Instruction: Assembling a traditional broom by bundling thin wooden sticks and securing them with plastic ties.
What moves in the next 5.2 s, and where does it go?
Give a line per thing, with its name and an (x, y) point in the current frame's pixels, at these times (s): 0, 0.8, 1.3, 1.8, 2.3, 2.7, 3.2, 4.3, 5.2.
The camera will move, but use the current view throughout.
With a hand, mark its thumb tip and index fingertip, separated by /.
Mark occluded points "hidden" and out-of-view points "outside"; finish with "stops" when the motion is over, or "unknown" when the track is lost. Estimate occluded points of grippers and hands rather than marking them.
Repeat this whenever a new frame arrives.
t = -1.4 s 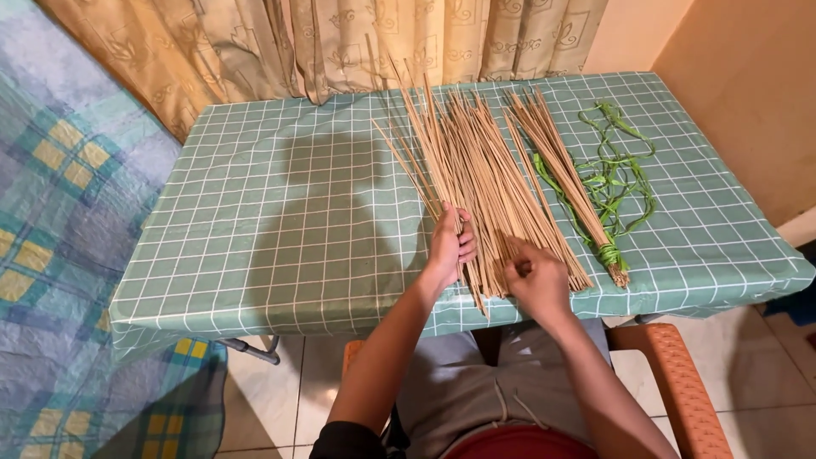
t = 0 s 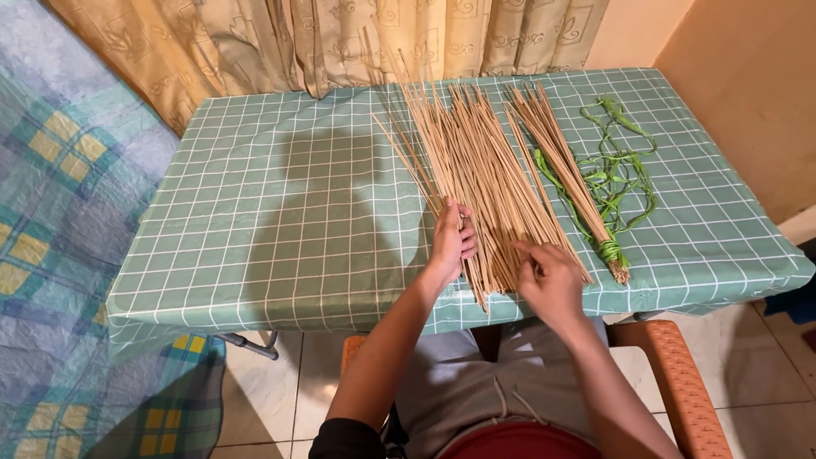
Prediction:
small untied bunch of thin wooden sticks: (440, 179) (448, 177) (432, 178) (459, 173) (446, 177) (447, 179) (445, 176) stops
left hand: (446, 198)/(467, 211) (464, 197)/(473, 215) (425, 192)/(452, 203) (451, 204)/(476, 219) (442, 203)/(464, 216) (444, 204)/(467, 217) (470, 205)/(471, 218) (434, 203)/(459, 221) (438, 204)/(459, 221)
right hand: (526, 263)/(513, 249) (478, 279)/(482, 263) (482, 328)/(472, 273) (477, 300)/(482, 273) (511, 266)/(516, 248) (549, 252)/(564, 218) (463, 265)/(461, 242) (463, 290)/(473, 287) (513, 263)/(522, 241)

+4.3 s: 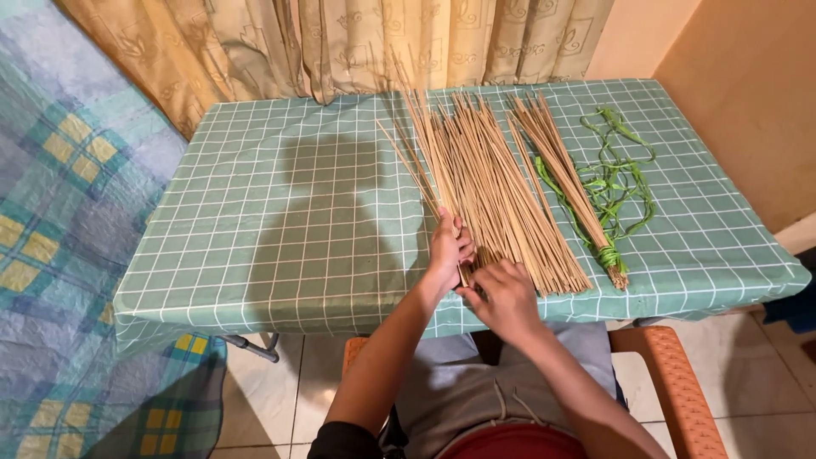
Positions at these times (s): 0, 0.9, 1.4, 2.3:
left hand: (435, 208)/(459, 225) (439, 208)/(460, 225) (441, 210)/(462, 225) (455, 211)/(462, 214)
right hand: (463, 293)/(473, 290) (512, 267)/(521, 245) (562, 255)/(560, 223) (473, 303)/(467, 285)

